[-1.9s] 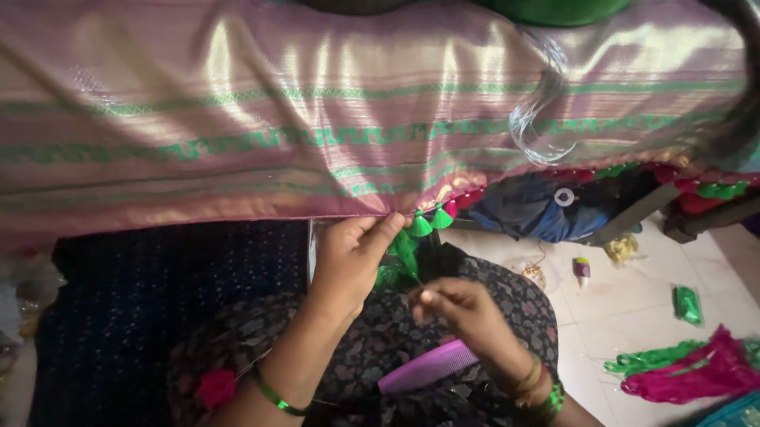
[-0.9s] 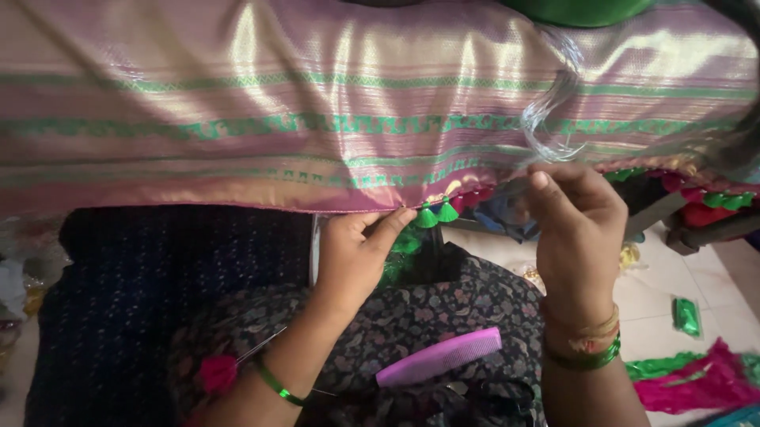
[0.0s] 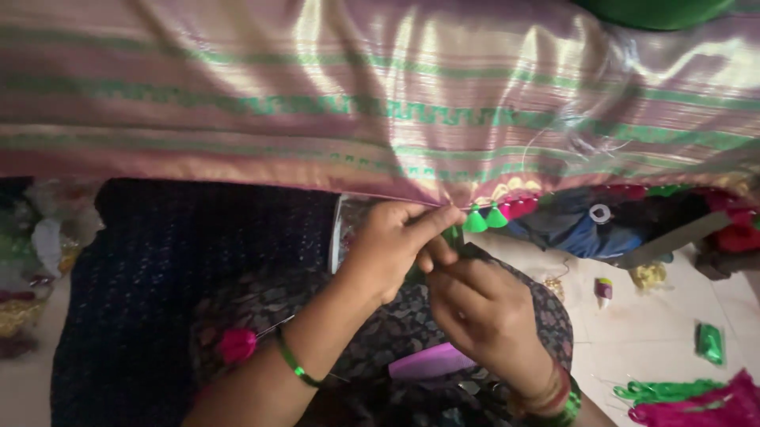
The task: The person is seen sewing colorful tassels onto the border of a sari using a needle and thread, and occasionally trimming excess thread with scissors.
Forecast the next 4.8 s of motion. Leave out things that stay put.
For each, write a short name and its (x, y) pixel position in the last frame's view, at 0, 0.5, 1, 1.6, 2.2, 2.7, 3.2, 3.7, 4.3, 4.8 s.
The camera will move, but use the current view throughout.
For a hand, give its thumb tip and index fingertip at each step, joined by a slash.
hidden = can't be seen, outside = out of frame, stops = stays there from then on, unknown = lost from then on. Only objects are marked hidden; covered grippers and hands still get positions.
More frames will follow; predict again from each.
pink and gold sari: (398, 101) (390, 101) (385, 99) (368, 91) stops
green tassel thread bunch: (451, 237) (448, 229) (445, 235) hidden hidden hidden (432, 207) (394, 220) (403, 218) (392, 222)
needle with green thread: (518, 222) (451, 255) hidden hidden hidden hidden hidden hidden hidden hidden
left hand: (450, 213)/(459, 221) (439, 201)/(453, 211) (444, 206)/(455, 211) (451, 217)/(448, 216) (420, 201)/(425, 196) (429, 205)/(432, 204) (430, 207)/(432, 206) (425, 213)/(424, 209) (432, 213)/(429, 208) (431, 216)/(426, 206)
right hand: (445, 292)/(443, 278) (581, 285)/(599, 271) (444, 269)/(434, 222) (491, 223)/(487, 219) (420, 193)/(395, 178) (443, 198)/(431, 176) (478, 256)/(472, 245) (427, 237)/(394, 207) (425, 180)/(439, 166) (451, 229)/(436, 210)

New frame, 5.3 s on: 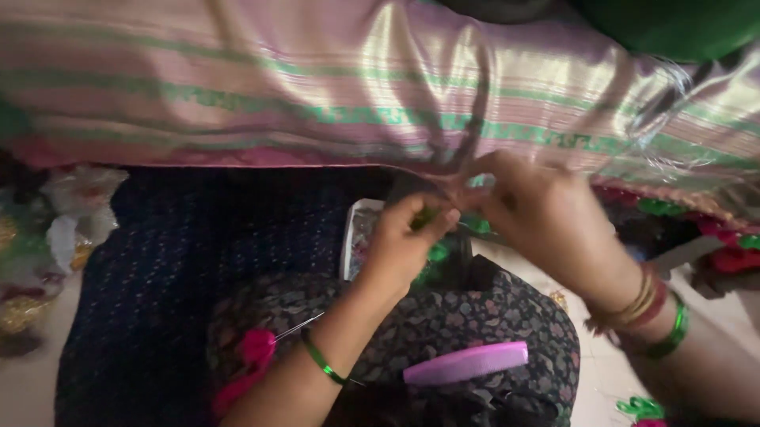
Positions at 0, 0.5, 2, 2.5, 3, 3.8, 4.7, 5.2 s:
green tassel thread bunch: (423, 218) (447, 222) (461, 220) (463, 221) (467, 222) (460, 227) (452, 233) (447, 236)
left hand: (454, 214)/(451, 212) (452, 225)/(440, 217) (453, 229)/(450, 223) (443, 228)/(442, 215) (449, 235)/(447, 231) (445, 220)/(445, 207) (459, 223)/(463, 215) (445, 217)/(438, 217)
right hand: (475, 202)/(467, 187) (467, 211)/(460, 212) (484, 226)/(469, 206) (468, 226)/(458, 204) (479, 193)/(476, 188) (481, 227)/(482, 214) (490, 223)/(485, 212) (468, 217)/(458, 198)

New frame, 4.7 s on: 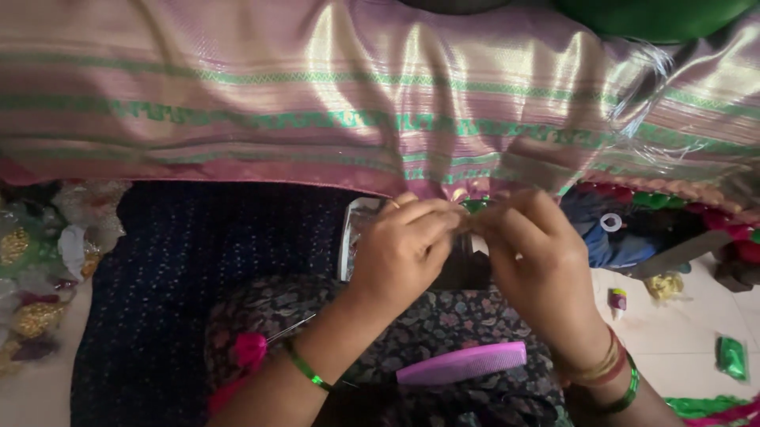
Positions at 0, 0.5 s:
left hand: (454, 224)/(457, 217) (439, 218)/(432, 218)
right hand: (486, 224)/(479, 213) (462, 219)/(449, 200)

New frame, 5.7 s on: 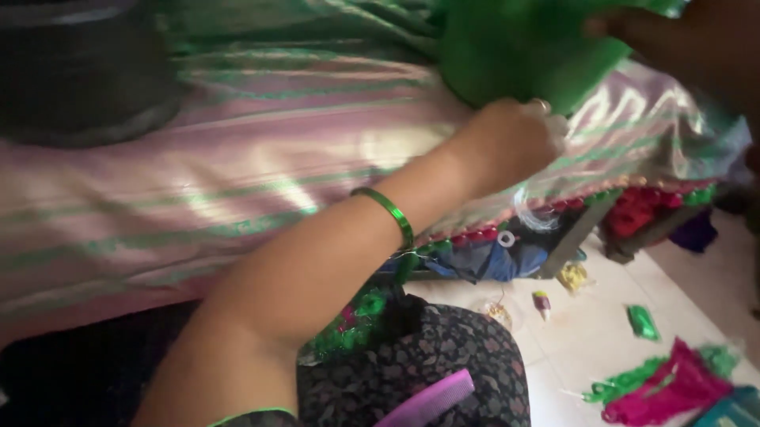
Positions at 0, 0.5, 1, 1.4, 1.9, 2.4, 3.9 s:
pink and gold sari: (344, 160) (344, 160) (344, 160) (344, 160) (344, 160) (349, 166) (322, 189)
black-handled scissors: hidden hidden hidden hidden outside (512, 360) (468, 311)
large green pot: (534, 47) (463, 60) (390, 72) (332, 82) hidden hidden hidden
bundle of silver threads: (534, 196) (368, 109) (285, 161) stops
left hand: (538, 149)/(540, 150) (345, 114)/(355, 111) (236, 134)/(266, 85) (370, 292)/(378, 281) (406, 235)/(402, 238) (377, 219)/(371, 218) (376, 246)/(375, 248)

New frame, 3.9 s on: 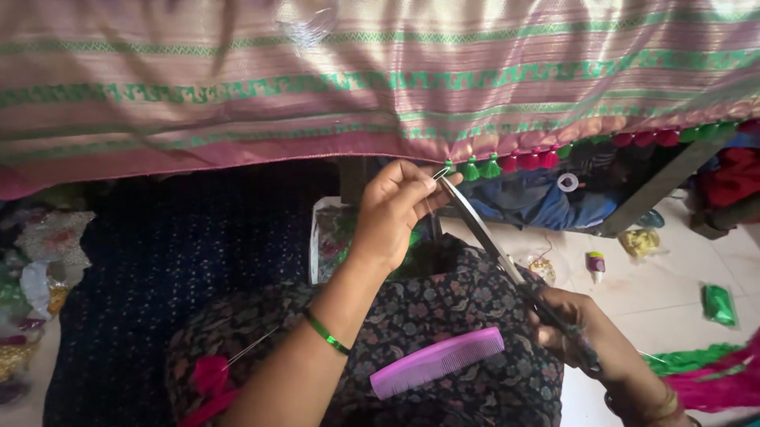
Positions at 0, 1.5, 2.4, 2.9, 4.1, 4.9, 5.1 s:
pink and gold sari: (380, 77) (380, 77) (380, 77) (380, 77) (420, 78) (370, 145) (370, 145)
green tassel thread bunch: (444, 180) (445, 182) (403, 230) (385, 235) hidden hidden hidden
black-handled scissors: (513, 273) (520, 180) (456, 392) stops
left hand: (427, 181)/(426, 182) (444, 185)/(459, 190) (390, 210)/(406, 209) (406, 262)/(401, 251) (457, 160)/(474, 161) (465, 292)/(473, 286) (435, 288)/(471, 297)
right hand: (537, 337)/(538, 330) (567, 234)/(560, 189) (487, 357)/(468, 341) (455, 266)/(453, 243) (501, 320)/(492, 287) (467, 311)/(471, 269) (424, 331)/(420, 282)

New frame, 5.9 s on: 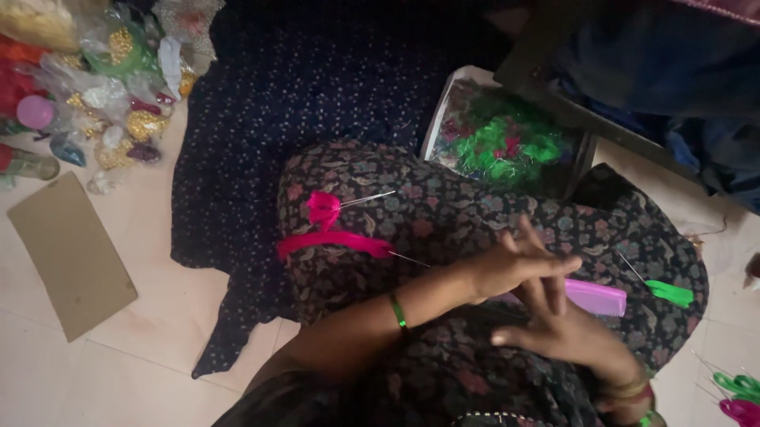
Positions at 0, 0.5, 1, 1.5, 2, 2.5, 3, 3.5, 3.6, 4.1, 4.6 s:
pink and gold sari: (727, 7) (727, 7) (727, 7) (727, 7) (727, 7) (727, 7) (727, 7) (727, 7) (727, 7) outside outside
needle with short pink thread: (325, 206) (374, 205) (375, 212) (363, 198) (585, 209) (633, 233) (644, 234) (631, 209) (650, 216) (644, 182) hidden
left hand: (568, 267)/(556, 299) (369, 210)/(371, 200) (367, 211)/(369, 213) (382, 176)/(384, 165) (574, 219)/(575, 219) (609, 225)/(622, 204) (624, 237)/(612, 227) (657, 164)/(657, 120) (661, 128)/(662, 110) (674, 144)/(687, 132) (677, 151)/(689, 145)
right hand: (492, 331)/(514, 238) (568, 295)/(560, 257) (564, 283)/(555, 252) (573, 264)/(567, 233) (613, 199)/(607, 188) (741, 193)/(740, 181) (669, 210)/(669, 205) (665, 206)/(665, 199) (651, 200)/(654, 188) (662, 182)/(650, 179) (686, 175)/(672, 165)

